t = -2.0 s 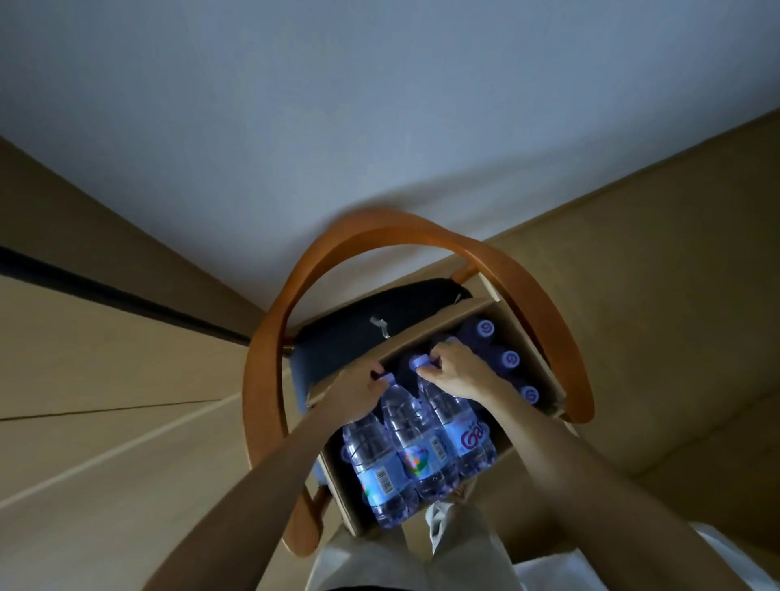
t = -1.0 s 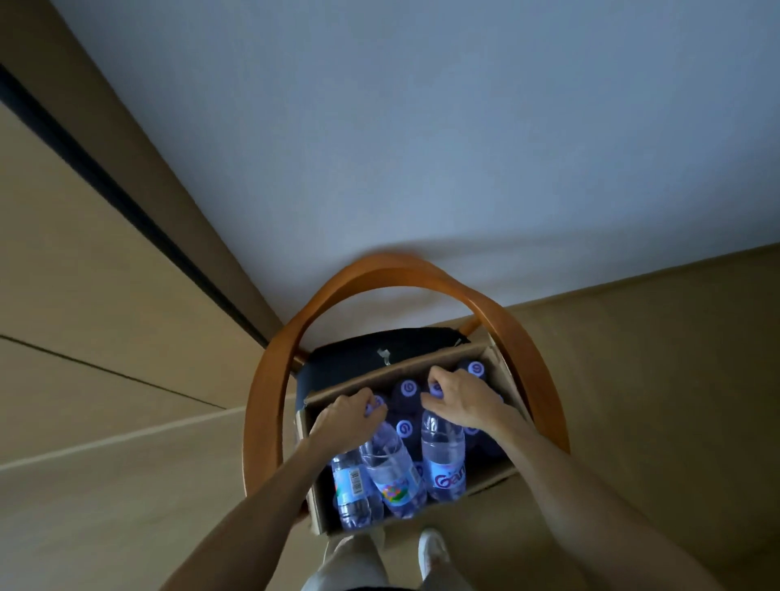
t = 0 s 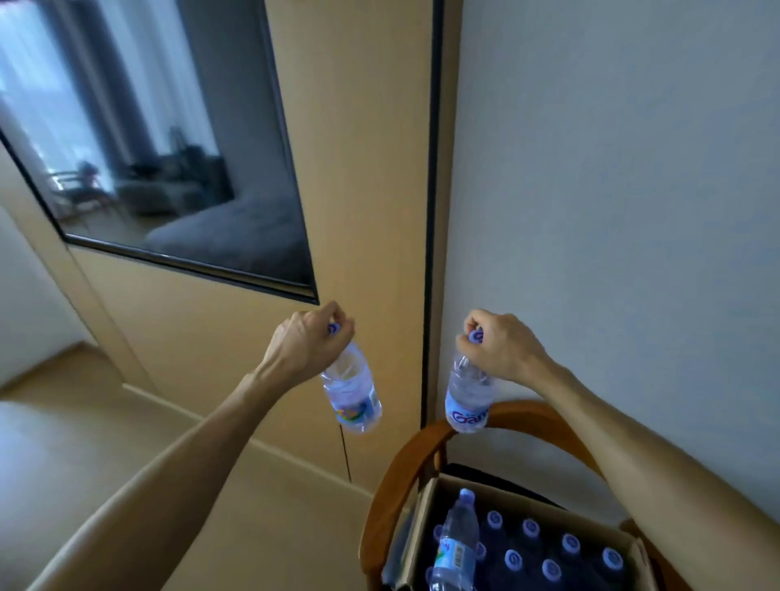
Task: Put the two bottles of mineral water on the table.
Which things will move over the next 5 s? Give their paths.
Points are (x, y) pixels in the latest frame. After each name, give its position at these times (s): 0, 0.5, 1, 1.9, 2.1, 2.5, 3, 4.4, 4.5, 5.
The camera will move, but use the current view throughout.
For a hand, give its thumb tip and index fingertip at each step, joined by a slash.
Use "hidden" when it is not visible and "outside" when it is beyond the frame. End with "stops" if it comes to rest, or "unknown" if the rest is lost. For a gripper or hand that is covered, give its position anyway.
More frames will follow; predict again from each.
clear water bottle with blue label: (350, 385) (92, 299) outside outside outside outside outside outside outside outside
clear water bottle with blue label: (470, 388) (248, 287) (30, 261) outside outside outside outside outside outside outside
left hand: (347, 322)/(339, 329) (73, 206)/(51, 239) outside outside outside outside outside outside outside outside
right hand: (464, 337)/(476, 342) (222, 221)/(242, 232) outside/(18, 204) outside outside outside outside outside outside outside

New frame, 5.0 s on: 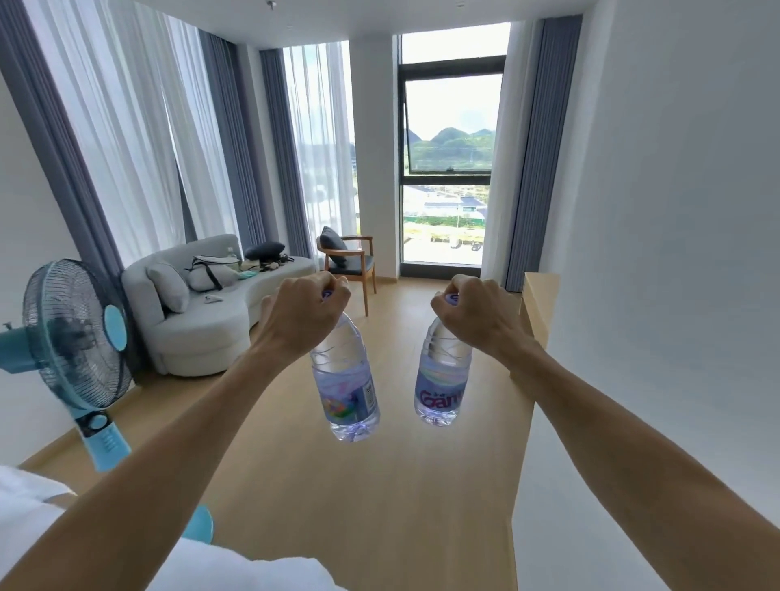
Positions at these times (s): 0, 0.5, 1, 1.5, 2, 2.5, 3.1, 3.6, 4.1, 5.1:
clear water bottle with blue label: (345, 379) (377, 284) (408, 259) (426, 240) (452, 223) (490, 219) (535, 226) (567, 240) (579, 249) (584, 251)
clear water bottle with blue label: (442, 369) (438, 289) (459, 260) (469, 238) (485, 228) (513, 222) (552, 226) (575, 236) (583, 244) (585, 247)
left hand: (341, 276)/(329, 309) (379, 223)/(373, 240) (410, 212)/(404, 225) (430, 201)/(426, 211) (456, 196)/(450, 203) (496, 197)/(490, 203) (545, 211)/(536, 214) (580, 236)/(574, 237) (593, 250)/(589, 250) (590, 254)/(593, 252)
right hand: (436, 293)/(448, 298) (432, 242)/(439, 246) (456, 223)/(461, 228) (470, 210)/(474, 215) (488, 207)/(492, 211) (523, 207)/(524, 210) (565, 219)/(565, 222) (593, 241)/(592, 243) (594, 251)/(597, 255) (591, 257)/(598, 255)

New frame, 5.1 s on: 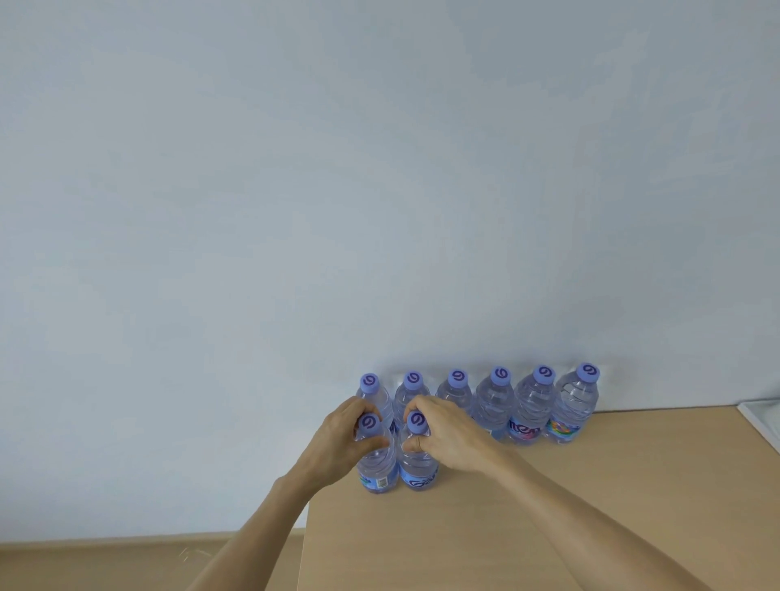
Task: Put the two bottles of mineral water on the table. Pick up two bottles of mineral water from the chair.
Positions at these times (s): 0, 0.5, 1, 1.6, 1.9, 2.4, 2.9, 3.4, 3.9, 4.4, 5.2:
clear water bottle with blue label: (377, 458) (371, 462) (369, 477) hidden hidden hidden hidden hidden hidden hidden hidden
clear water bottle with blue label: (418, 456) (410, 462) (413, 471) hidden hidden hidden hidden hidden hidden hidden hidden
left hand: (384, 440)/(372, 426) (383, 443)/(371, 425) (422, 391)/(423, 385) outside unknown
right hand: (402, 443)/(409, 422) (399, 446)/(406, 426) (498, 434)/(507, 418) outside unknown

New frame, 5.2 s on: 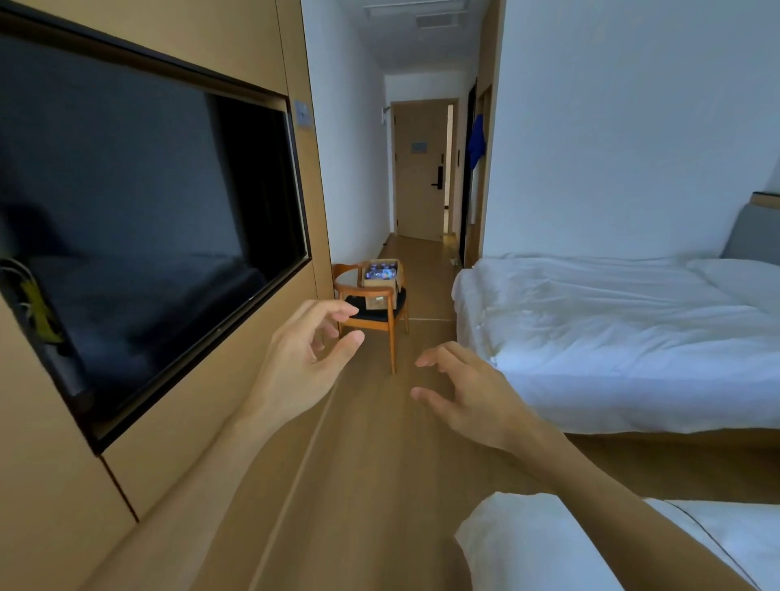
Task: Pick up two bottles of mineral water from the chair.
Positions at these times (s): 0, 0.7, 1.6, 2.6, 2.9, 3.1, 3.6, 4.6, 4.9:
left hand: (357, 335)/(358, 314) (374, 243)/(375, 234) (397, 217)/(397, 212) (394, 212)/(394, 211) (388, 215)/(388, 214) (378, 225)/(380, 223) (365, 252)/(365, 252) (370, 269)/(369, 270) (371, 267)/(372, 268)
right hand: (414, 389)/(416, 363) (405, 275)/(408, 268) (417, 236)/(417, 232) (408, 228)/(406, 226) (401, 232)/(399, 232) (393, 238)/(391, 239) (379, 251)/(377, 253) (380, 261)/(379, 263) (381, 260)/(381, 262)

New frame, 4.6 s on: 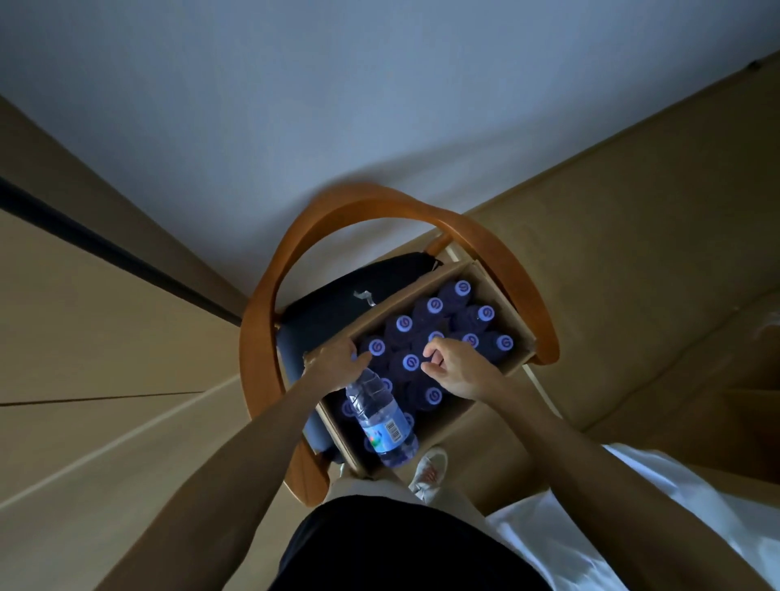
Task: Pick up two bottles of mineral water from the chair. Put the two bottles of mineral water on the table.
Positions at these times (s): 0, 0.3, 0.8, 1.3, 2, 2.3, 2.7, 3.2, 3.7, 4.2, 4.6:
clear water bottle with blue label: (379, 414) (383, 415) (437, 380) (443, 335) (408, 372) (359, 474) outside hidden hidden hidden hidden
clear water bottle with blue label: (469, 342) (469, 342) (469, 342) (466, 343) (486, 349) (451, 357) (220, 538) hidden hidden hidden hidden
left hand: (369, 353)/(352, 364) (371, 357)/(364, 369) (428, 342)/(423, 352) (423, 302)/(418, 315) (416, 344)/(385, 352) (314, 408)/(293, 432) unknown
right hand: (423, 364)/(426, 355) (436, 359)/(440, 351) (479, 335)/(480, 330) (467, 350)/(463, 340) (485, 341)/(474, 333) (453, 343)/(441, 334) (117, 551)/(130, 501) unknown

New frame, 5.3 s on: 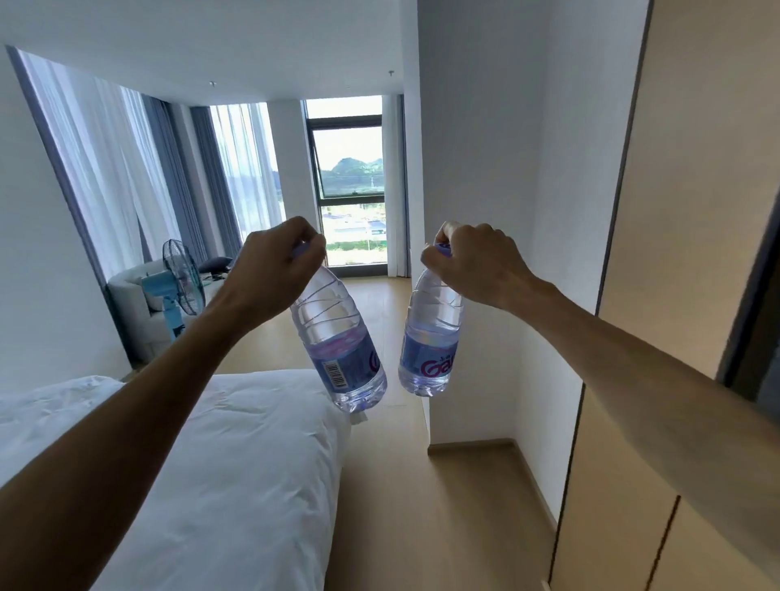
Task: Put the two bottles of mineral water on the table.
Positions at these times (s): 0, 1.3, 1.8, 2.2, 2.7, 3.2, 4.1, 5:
clear water bottle with blue label: (338, 339) (328, 238) (333, 224) (336, 224) (339, 217) (344, 213) (367, 210) (411, 218)
clear water bottle with blue label: (430, 330) (361, 237) (360, 226) (358, 225) (356, 216) (360, 213) (382, 213) (421, 220)
left hand: (322, 237)/(319, 244) (319, 204)/(317, 210) (326, 198)/(325, 203) (330, 201)/(329, 207) (335, 198)/(334, 202) (341, 197)/(339, 200) (367, 198)/(366, 200) (415, 209)/(413, 211)
right hand: (427, 246)/(442, 252) (361, 207)/(366, 210) (359, 201)/(363, 204) (357, 204)/(360, 206) (355, 198)/(358, 201) (358, 199)/(360, 200) (384, 202)/(386, 203) (426, 211)/(428, 214)

